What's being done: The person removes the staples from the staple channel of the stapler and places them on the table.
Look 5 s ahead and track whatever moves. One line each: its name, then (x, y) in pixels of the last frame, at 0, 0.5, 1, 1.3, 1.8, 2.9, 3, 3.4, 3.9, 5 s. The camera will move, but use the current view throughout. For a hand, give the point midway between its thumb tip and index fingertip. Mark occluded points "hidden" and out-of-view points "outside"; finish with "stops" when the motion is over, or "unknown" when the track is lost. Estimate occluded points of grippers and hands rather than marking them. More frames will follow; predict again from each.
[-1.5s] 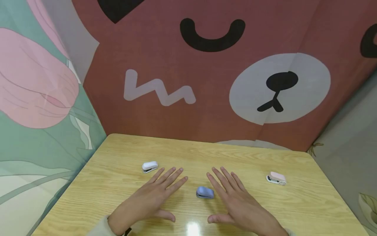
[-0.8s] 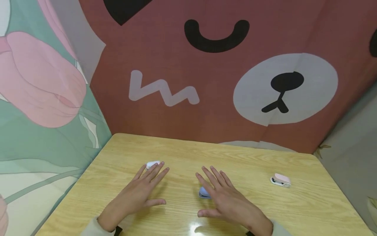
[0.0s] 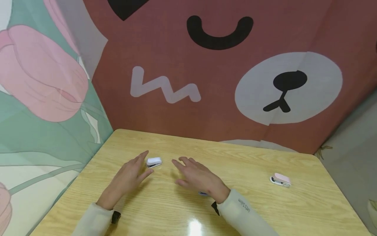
right hand: (175, 172) (158, 167) (155, 167) (153, 165) (153, 165) stops

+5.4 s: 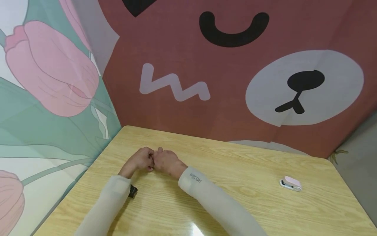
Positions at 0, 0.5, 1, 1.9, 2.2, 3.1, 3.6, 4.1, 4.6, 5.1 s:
white mini stapler: hidden (157, 161) (161, 160) (166, 161) stops
right hand: (157, 161) (160, 161) (162, 160) (176, 162) stops

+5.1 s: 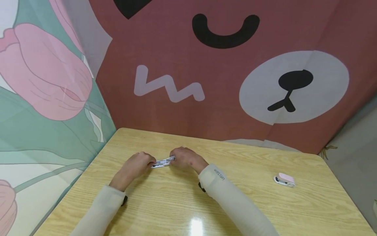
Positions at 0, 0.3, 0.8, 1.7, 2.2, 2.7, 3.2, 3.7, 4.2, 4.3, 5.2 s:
left hand: (154, 166) (153, 165) (146, 160) (139, 167) (140, 168) (145, 169) (165, 160) (195, 172) (204, 178) (204, 179) (210, 189)
right hand: (173, 164) (173, 164) (173, 165) (172, 165) (172, 165) (170, 158) (183, 162) (202, 172) (212, 187) (212, 187) (210, 191)

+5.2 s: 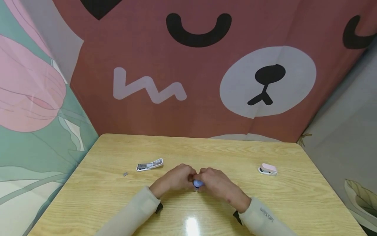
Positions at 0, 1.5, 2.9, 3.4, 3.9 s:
blue mini stapler: (199, 184) (199, 184) (205, 187) (208, 187) (209, 188)
right hand: (198, 189) (196, 188) (211, 187) (215, 189) (217, 191)

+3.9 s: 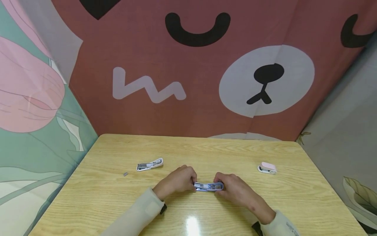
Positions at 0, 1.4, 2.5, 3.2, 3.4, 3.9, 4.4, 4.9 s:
blue mini stapler: (209, 187) (199, 187) (198, 187) (198, 187) (197, 187) (202, 186) (211, 184) (210, 185)
small strip of staples: hidden hidden hidden hidden hidden (203, 181) (225, 178) (227, 188)
right hand: (217, 190) (204, 189) (202, 187) (201, 185) (201, 185) (207, 181) (230, 180) (232, 189)

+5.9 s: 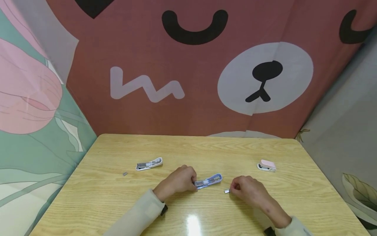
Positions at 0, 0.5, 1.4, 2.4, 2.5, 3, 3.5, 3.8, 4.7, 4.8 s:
left hand: (195, 189) (196, 189) (200, 185) (258, 169) (259, 167) (257, 167) (260, 168) (262, 165) (262, 168) (262, 169)
right hand: (233, 192) (232, 193) (242, 183) (267, 162) (265, 161) (263, 164) (263, 166) (264, 167) (268, 163) (269, 160)

